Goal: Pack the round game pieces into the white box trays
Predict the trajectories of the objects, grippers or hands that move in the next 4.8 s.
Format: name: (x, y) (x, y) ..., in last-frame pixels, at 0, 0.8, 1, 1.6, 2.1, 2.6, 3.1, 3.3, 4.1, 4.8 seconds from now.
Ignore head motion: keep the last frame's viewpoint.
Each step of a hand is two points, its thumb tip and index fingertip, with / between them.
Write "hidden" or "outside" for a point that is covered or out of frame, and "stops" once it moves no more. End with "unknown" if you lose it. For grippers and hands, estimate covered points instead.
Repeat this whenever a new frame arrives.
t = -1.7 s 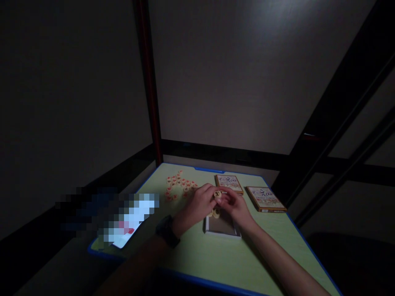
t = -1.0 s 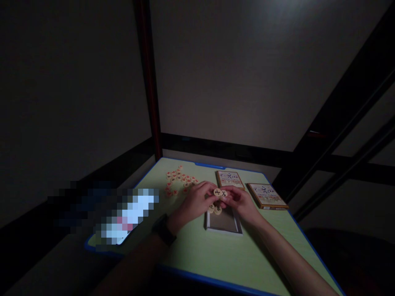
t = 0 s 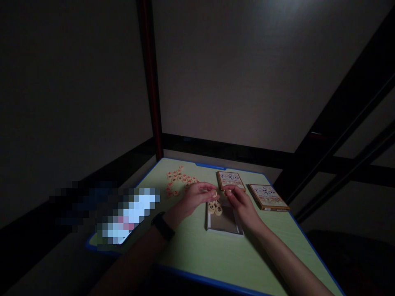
round wooden piece with black character: (228, 193) (216, 213) (214, 219) (213, 220) (212, 218) stops
round wooden piece with black character: (214, 195) hidden hidden hidden hidden (220, 207) (212, 216) (212, 215) (211, 215) (219, 211)
left hand: (218, 193)/(216, 190) (210, 185)/(210, 195) (208, 190)/(207, 200) (206, 197)/(206, 206) (207, 197)/(207, 206) (207, 197)/(206, 208) (206, 197)/(206, 210) (207, 198)/(204, 214) (209, 199)/(204, 213) (172, 176)/(172, 178)
right hand: (226, 191)/(222, 190) (218, 217)/(217, 213) (216, 223)/(216, 219) (215, 223)/(214, 220) (215, 222)/(215, 221) (216, 213)/(216, 211) (209, 222)/(208, 215) (210, 221)/(210, 214) (212, 220)/(213, 214) (232, 193)/(231, 191)

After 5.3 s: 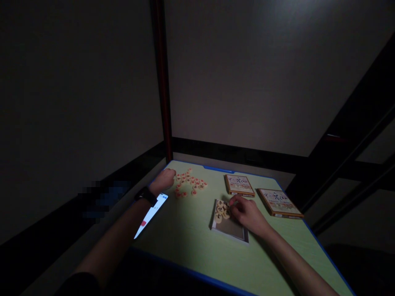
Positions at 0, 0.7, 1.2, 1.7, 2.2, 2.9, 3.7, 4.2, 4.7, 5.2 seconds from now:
round wooden piece with black character: hidden hidden hidden (203, 185) (231, 198) (236, 193) (229, 199) (230, 203) (225, 222) (224, 221)
left hand: (171, 179)/(174, 179) (182, 182)/(185, 180) (193, 186)/(197, 187) (200, 186)/(204, 184) (230, 203)/(234, 196) (229, 203)/(226, 192) (227, 194)/(226, 192) (225, 198)/(225, 195) (213, 199)/(214, 205) (214, 202)/(215, 209)
right hand: (233, 208)/(229, 207) (233, 207)/(230, 207) (234, 204)/(230, 205) (233, 199)/(231, 198) (231, 197)/(229, 194) (236, 193)/(235, 188) (227, 202)/(226, 196) (228, 207)/(228, 204) (226, 228)/(223, 222) (228, 226)/(221, 214)

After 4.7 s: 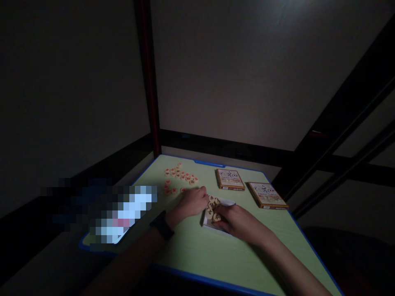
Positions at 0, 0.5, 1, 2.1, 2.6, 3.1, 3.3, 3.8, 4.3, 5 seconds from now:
left hand: (204, 195)/(205, 200) (205, 197)/(206, 204) (206, 201)/(206, 207) (208, 200)/(208, 208) (188, 177)/(189, 179) (163, 172)/(169, 171) (164, 175)/(169, 175) (170, 172)/(172, 172) (176, 172)/(182, 171) (217, 180)/(219, 180)
right hand: (218, 223)/(215, 217) (220, 221)/(212, 210) (225, 221)/(223, 211) (223, 221)/(220, 212) (229, 215)/(221, 206) (230, 201)/(223, 200) (230, 201)/(224, 201) (229, 201)/(224, 201) (228, 201)/(223, 201) (227, 188)/(225, 180)

